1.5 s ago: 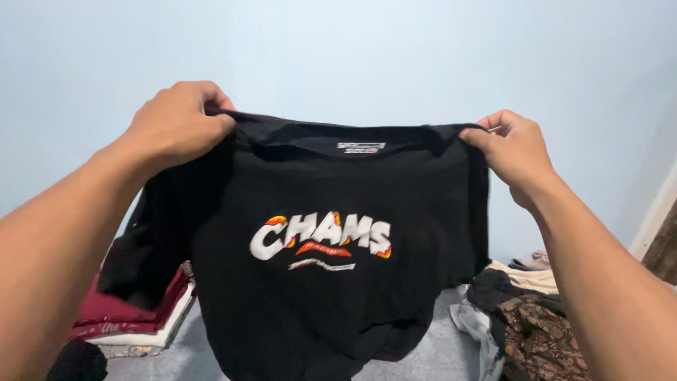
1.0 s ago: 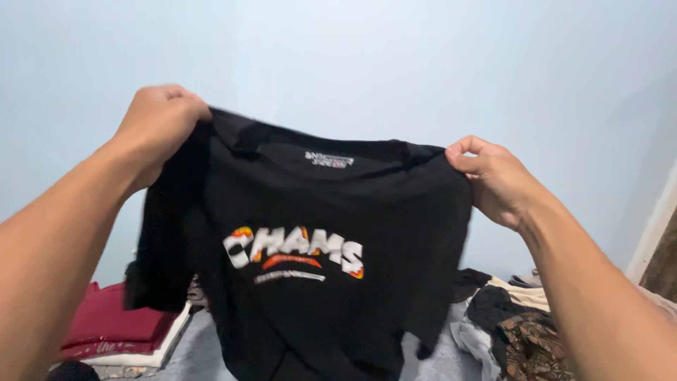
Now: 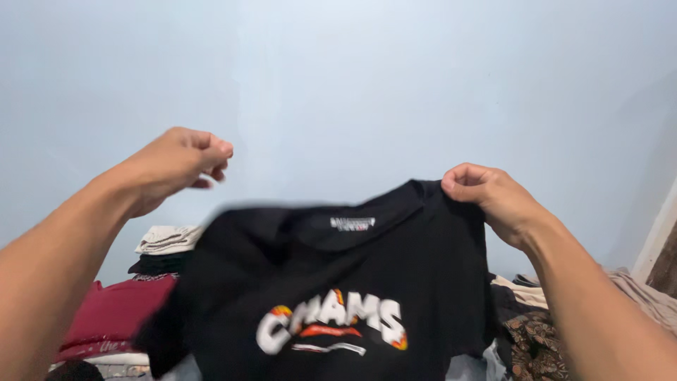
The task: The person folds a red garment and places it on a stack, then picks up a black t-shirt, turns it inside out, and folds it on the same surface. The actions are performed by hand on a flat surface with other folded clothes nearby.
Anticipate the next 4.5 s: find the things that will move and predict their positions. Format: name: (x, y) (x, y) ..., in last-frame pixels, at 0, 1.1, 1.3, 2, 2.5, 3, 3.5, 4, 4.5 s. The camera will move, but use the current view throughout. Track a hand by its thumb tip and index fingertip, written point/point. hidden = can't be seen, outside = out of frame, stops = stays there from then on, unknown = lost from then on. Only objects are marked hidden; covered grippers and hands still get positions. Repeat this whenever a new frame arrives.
black CHAMS t-shirt: (333, 307) (374, 326) (375, 321) (369, 324) (366, 330) (382, 323) (386, 325) (384, 322) (388, 326)
left hand: (233, 148)/(231, 169) (315, 290)/(313, 292) (295, 257)/(295, 256) (356, 225)/(348, 224) (359, 239)/(364, 230) (341, 237)/(341, 247) (357, 245)/(363, 256) (369, 253)/(364, 246) (372, 252)/(365, 245)
right hand: (443, 184)/(443, 188) (462, 169)/(464, 172) (469, 186)/(470, 186) (400, 208)/(396, 218) (365, 218)/(377, 231) (389, 201)/(401, 216) (399, 196)/(407, 213) (404, 193)/(404, 205) (403, 196)/(403, 207)

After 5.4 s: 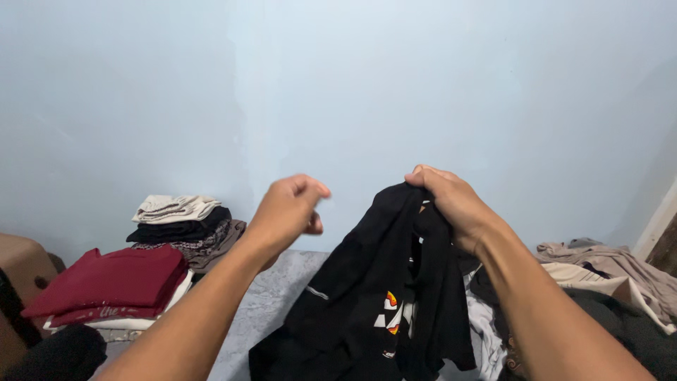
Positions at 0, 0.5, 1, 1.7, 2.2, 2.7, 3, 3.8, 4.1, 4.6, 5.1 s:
black CHAMS t-shirt: (381, 296) (387, 299) (386, 300) (378, 302) (328, 282) (332, 304) (368, 308) (345, 304) (344, 302) (324, 273) (323, 257)
left hand: (322, 191)/(329, 202) (367, 221)/(364, 222) (374, 221)/(367, 218) (336, 198)/(340, 194) (211, 163)/(213, 166) (292, 204)/(286, 194) (367, 236)/(360, 229) (326, 221)/(334, 220) (326, 214)/(336, 214) (224, 195)/(238, 180) (203, 196)/(196, 177)
right hand: (411, 175)/(416, 188) (405, 174)/(412, 188) (399, 175)/(404, 189) (406, 183)/(414, 191) (450, 210)/(438, 193) (406, 204)/(412, 202) (383, 209)/(390, 206) (377, 231)/(374, 233) (369, 223)/(367, 227) (457, 174)/(460, 182) (461, 162)/(447, 150)

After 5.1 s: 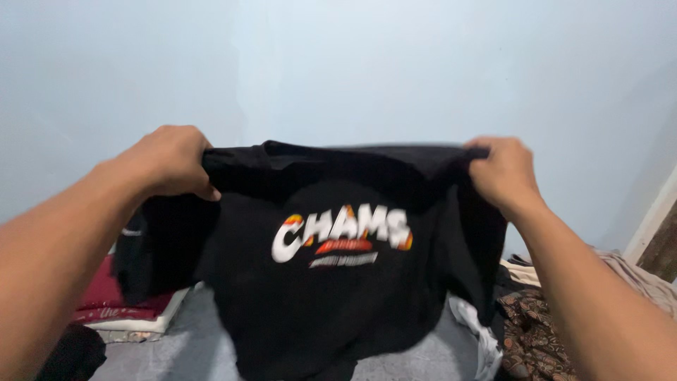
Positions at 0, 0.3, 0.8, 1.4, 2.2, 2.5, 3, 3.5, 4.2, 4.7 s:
black CHAMS t-shirt: (328, 262) (320, 230) (311, 239) (309, 226) (286, 217) (310, 239) (314, 248) (314, 239) (236, 213) (293, 291)
left hand: (208, 198)/(201, 179) (181, 112)/(177, 95) (168, 121)/(170, 105) (215, 128)/(211, 108) (208, 132)/(210, 122) (179, 151)/(191, 140) (211, 157)/(223, 146) (233, 178)/(234, 153) (106, 141)/(108, 130) (292, 339)/(277, 324)
right hand: (469, 169)/(455, 157) (463, 164)/(457, 154) (442, 181)/(428, 175) (482, 143)/(460, 130) (470, 152)/(457, 144) (452, 161)/(443, 154) (464, 161)/(455, 160) (455, 164)/(451, 164) (375, 160)/(365, 147) (379, 234)/(374, 231)

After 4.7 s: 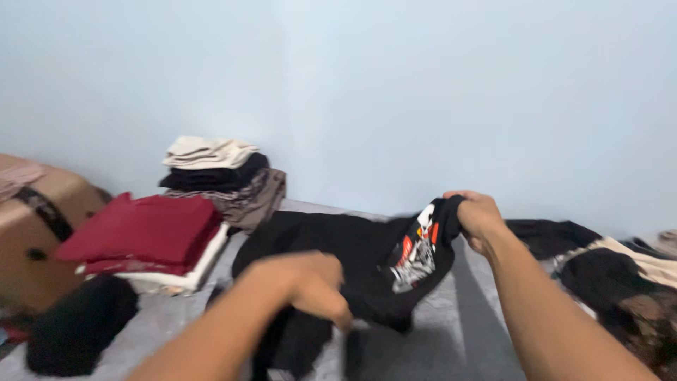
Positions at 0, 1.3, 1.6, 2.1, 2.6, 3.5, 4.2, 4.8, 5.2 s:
black CHAMS t-shirt: (344, 262) (383, 284) (386, 284) (387, 300) (381, 321) (384, 303) (377, 316) (367, 299) (362, 303)
left hand: (344, 333)/(324, 304) (335, 239)/(321, 222) (332, 234)/(318, 219) (333, 285)/(321, 258) (317, 324)/(309, 295) (361, 281)/(351, 256) (338, 291)/(319, 270) (268, 246)/(267, 243) (271, 253)/(262, 251)
right hand: (451, 200)/(445, 196) (451, 244)/(473, 237) (451, 247)/(475, 238) (456, 305)/(474, 282) (462, 328)/(484, 326) (400, 281)/(416, 258) (405, 315)/(427, 283) (414, 253)/(412, 249) (416, 259)/(429, 263)

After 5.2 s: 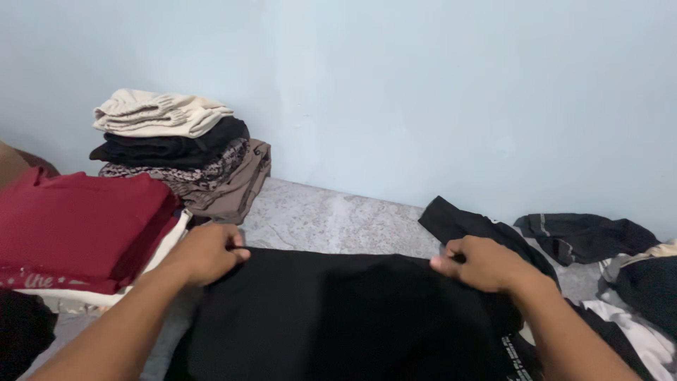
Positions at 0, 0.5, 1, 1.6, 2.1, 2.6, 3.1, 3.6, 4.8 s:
black CHAMS t-shirt: (365, 321) (369, 311) (373, 300) (381, 297) (388, 298) (379, 299) (392, 308) (396, 345) (387, 300)
left hand: (246, 255)/(235, 250) (227, 218)/(222, 217) (237, 194)/(224, 179) (300, 237)/(285, 210) (371, 297)/(349, 262) (362, 258)/(348, 228) (362, 280)/(353, 272) (339, 376)/(303, 324) (315, 277)/(295, 247)
right hand: (434, 264)/(448, 266) (470, 259)/(481, 251) (476, 221)/(488, 205) (409, 254)/(414, 230) (382, 291)/(392, 260) (385, 257)/(397, 229) (372, 303)/(376, 264) outside/(423, 344) (414, 300)/(421, 263)

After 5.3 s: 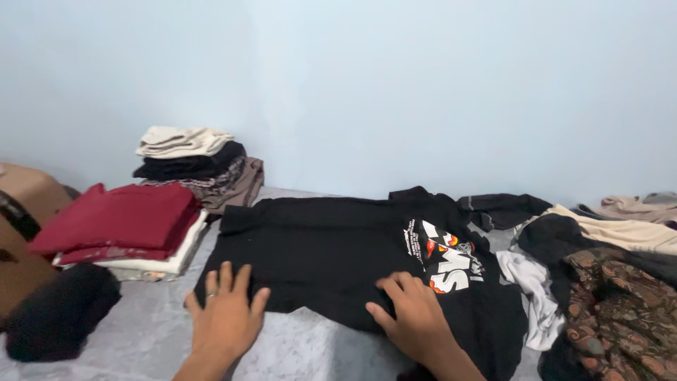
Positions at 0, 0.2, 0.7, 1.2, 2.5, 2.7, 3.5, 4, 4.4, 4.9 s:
black CHAMS t-shirt: (354, 262) (358, 265) (357, 270) (355, 273) (358, 269) (359, 271) (350, 281) (347, 301) (348, 305) (342, 312)
left hand: (261, 294)/(242, 268) (212, 301)/(194, 281) (213, 286)/(201, 276) (214, 290)/(218, 293) (217, 290)/(209, 294) (208, 277)/(212, 281) (183, 330)/(192, 320) outside/(196, 377) outside (307, 366)/(300, 317)
right hand: (372, 311)/(379, 284) (390, 335)/(394, 306) (428, 348)/(429, 322) (440, 349)/(439, 330) (442, 341)/(439, 329) (441, 338)/(441, 329) (459, 354)/(451, 337) (457, 362)/(454, 362) (476, 376)/(470, 373) (330, 358)/(329, 322)

